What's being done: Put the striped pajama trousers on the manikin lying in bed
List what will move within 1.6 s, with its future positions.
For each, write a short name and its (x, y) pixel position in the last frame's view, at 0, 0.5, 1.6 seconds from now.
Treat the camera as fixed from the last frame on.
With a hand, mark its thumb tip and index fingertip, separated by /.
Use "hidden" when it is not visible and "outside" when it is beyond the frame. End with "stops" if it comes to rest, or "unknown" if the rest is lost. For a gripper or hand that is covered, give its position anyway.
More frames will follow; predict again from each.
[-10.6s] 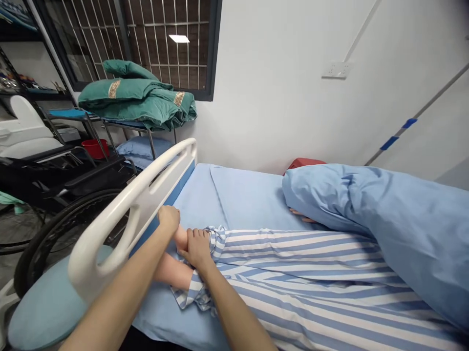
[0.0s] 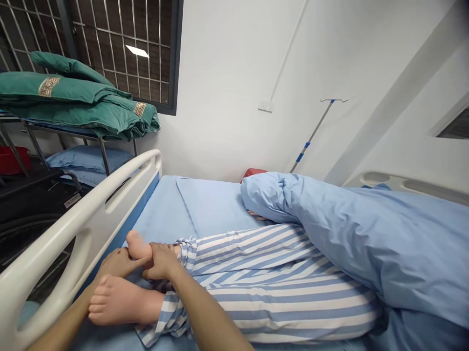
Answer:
left hand: (104, 288)/(106, 284) (125, 270)/(130, 272) (104, 292)/(105, 281)

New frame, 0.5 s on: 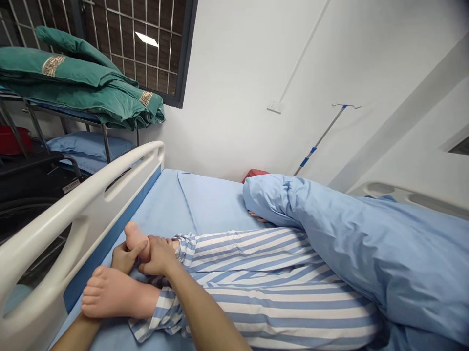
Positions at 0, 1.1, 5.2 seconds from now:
left hand: (122, 262)/(126, 264) (98, 284)/(99, 272) unknown

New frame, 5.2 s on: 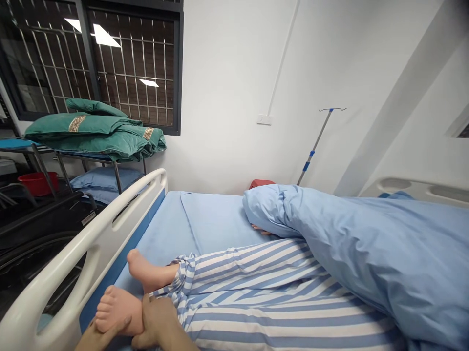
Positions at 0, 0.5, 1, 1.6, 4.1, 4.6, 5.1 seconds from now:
blue and white striped pajama trousers: (278, 294) (278, 294) (278, 294) (271, 304) (271, 304) (258, 298) (258, 298)
full-size nursing manikin: hidden (269, 298) (267, 298) (257, 293) stops

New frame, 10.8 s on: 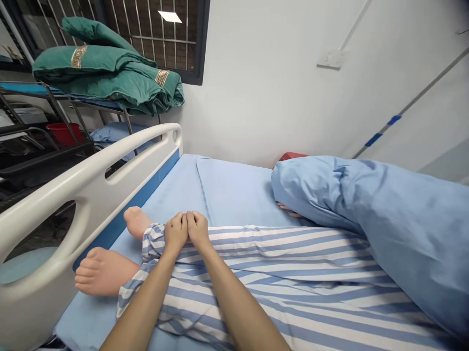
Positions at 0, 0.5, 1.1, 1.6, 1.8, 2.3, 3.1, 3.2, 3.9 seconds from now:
left hand: (185, 215)/(186, 225) (188, 220)/(188, 228) (200, 204)/(195, 216) (198, 213)/(200, 222) (201, 215)/(201, 224) (210, 208)/(210, 219) (212, 215)/(211, 226) (215, 215)/(213, 225) (227, 217)/(229, 228)
right hand: (190, 211)/(191, 224) (192, 213)/(197, 224) (202, 206)/(202, 217) (201, 208)/(204, 218) (204, 210)/(207, 221) (215, 207)/(215, 218) (230, 213)/(234, 225) stops

